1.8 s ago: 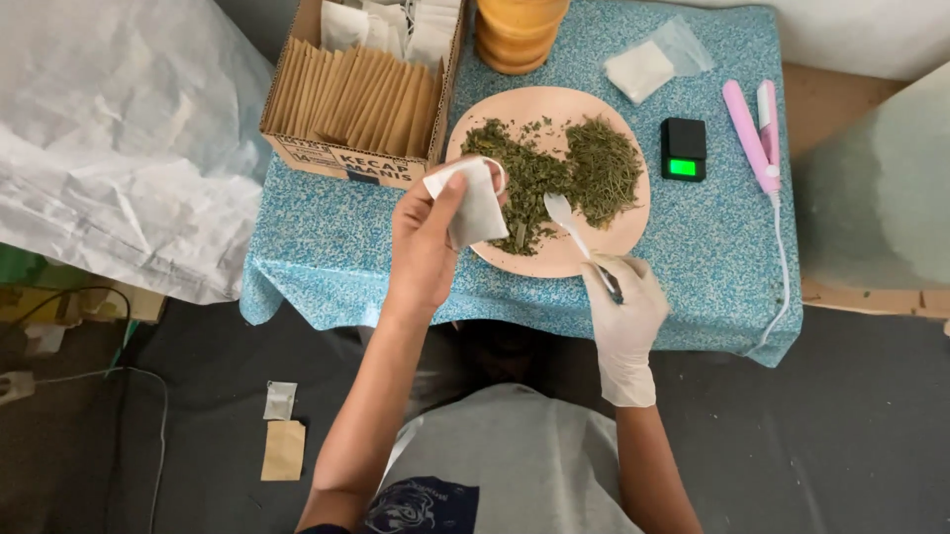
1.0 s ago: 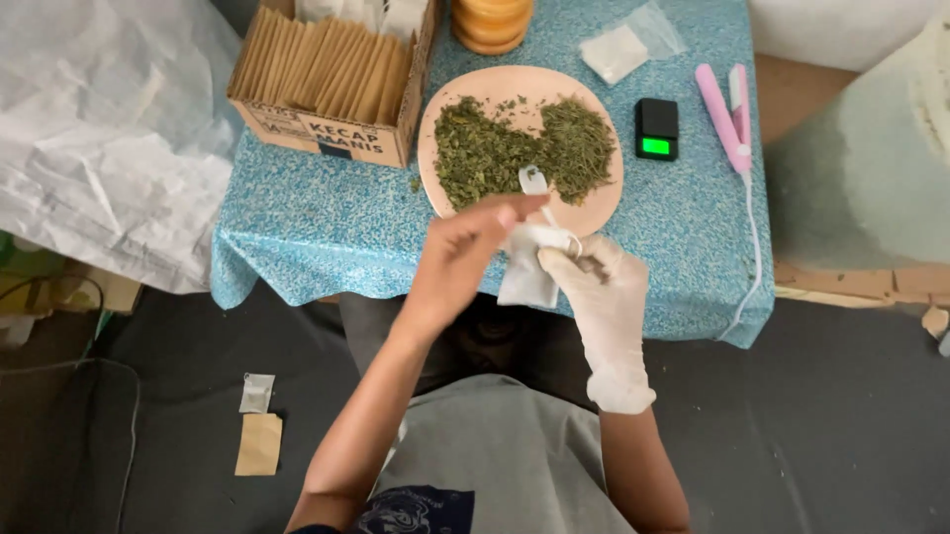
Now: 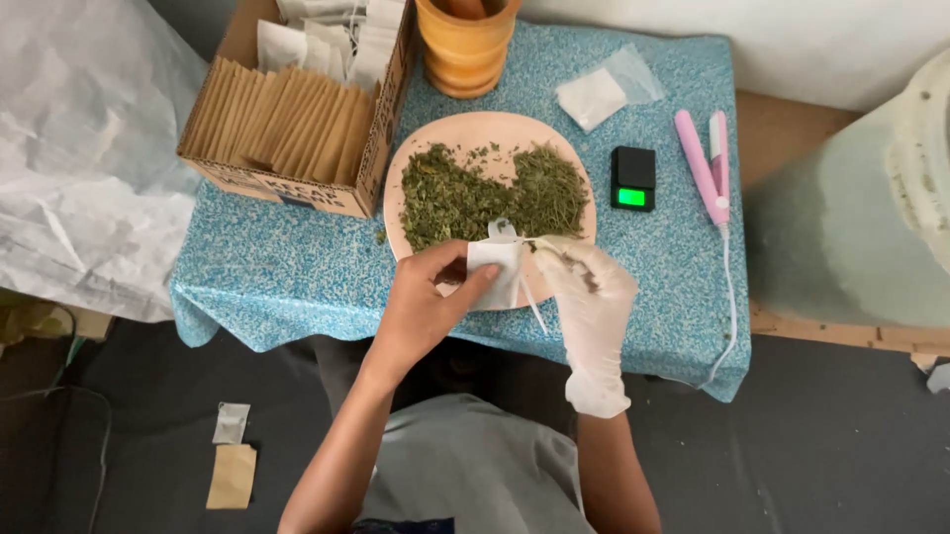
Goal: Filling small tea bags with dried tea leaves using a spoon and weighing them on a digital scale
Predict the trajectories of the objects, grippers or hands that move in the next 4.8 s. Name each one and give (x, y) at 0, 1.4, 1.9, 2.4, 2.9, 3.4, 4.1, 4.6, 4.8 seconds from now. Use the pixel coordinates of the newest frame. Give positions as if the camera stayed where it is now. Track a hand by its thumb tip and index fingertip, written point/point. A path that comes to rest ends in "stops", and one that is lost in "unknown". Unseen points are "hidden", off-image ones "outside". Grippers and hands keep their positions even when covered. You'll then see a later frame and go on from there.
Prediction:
white tea bag with string: (494, 274) (480, 248) (473, 248) (463, 258) (460, 268) (459, 232) (462, 219) (458, 176) (439, 140)
left hand: (494, 272)/(491, 265) (466, 232)/(481, 229) (460, 221)/(476, 216) (469, 260)/(471, 251) (455, 245)/(462, 234) (464, 242)/(455, 201) (479, 248)/(464, 220) (430, 186)/(433, 183) (401, 150)/(406, 142)
right hand: (540, 249)/(546, 236) (491, 244)/(497, 229) (492, 239)/(492, 227) (476, 252)/(479, 245) (460, 249)/(449, 235) (482, 212)/(466, 222) (480, 179)/(451, 186) (460, 202)/(464, 167) (437, 166)/(446, 134)

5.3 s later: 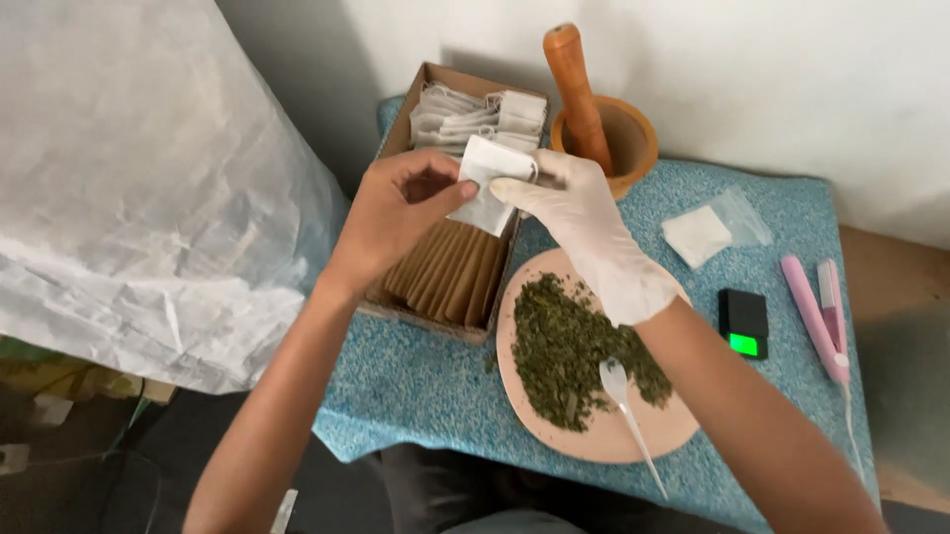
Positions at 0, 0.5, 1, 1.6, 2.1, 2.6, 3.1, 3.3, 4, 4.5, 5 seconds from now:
white tea bag with string: (491, 184) (473, 144) (475, 170) (480, 173) (564, 152) (824, 314) (765, 300) (795, 282) (862, 294) (785, 290) (766, 297)
left hand: (474, 190)/(472, 190) (456, 155)/(453, 141) (470, 178)/(476, 165) (473, 185)/(472, 181) (541, 145)/(517, 157) (806, 285)/(780, 292) (745, 276)/(750, 270) (772, 262)/(780, 263) (838, 270)/(839, 276) (762, 272)/(764, 265) (742, 278)/(749, 264)
right hand: (481, 183)/(494, 159) (473, 171)/(478, 153) (488, 188)/(487, 174) (489, 183)/(499, 172) (568, 176)/(566, 127) (831, 321)/(834, 316) (793, 315)/(787, 298) (767, 333)/(771, 304) (786, 336)/(769, 313) (781, 293)/(785, 277) (772, 294)/(785, 263)

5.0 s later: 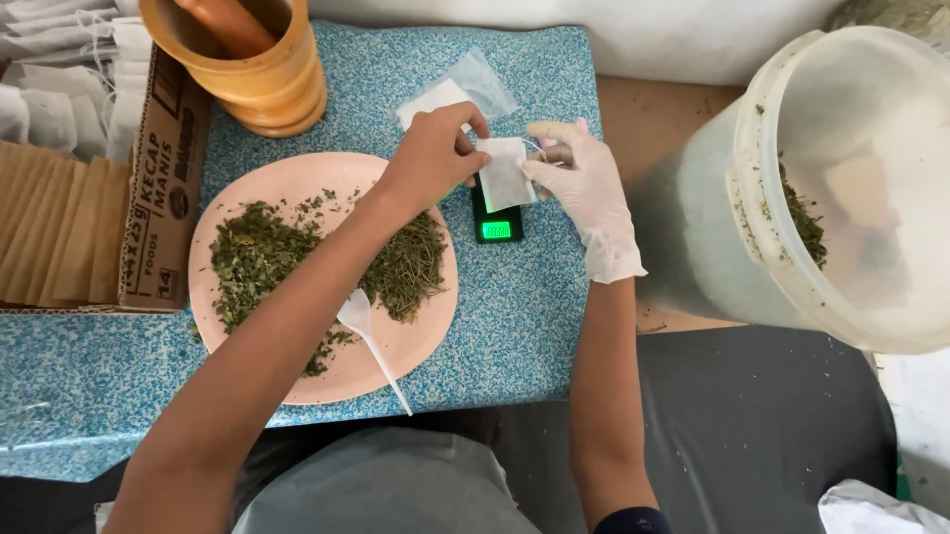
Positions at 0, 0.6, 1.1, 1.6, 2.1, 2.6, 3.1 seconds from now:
left hand: (481, 157)/(487, 139) (481, 159)/(485, 140) (481, 161)/(484, 142) (479, 169)/(481, 151) (480, 153)/(468, 140) (479, 151)/(471, 146) (481, 143)/(471, 157)
right hand: (522, 168)/(532, 130) (523, 176)/(527, 139) (522, 176)/(527, 139) (523, 184)/(525, 151) (536, 155)/(527, 155) (548, 124)/(551, 114) (541, 126)/(550, 102)

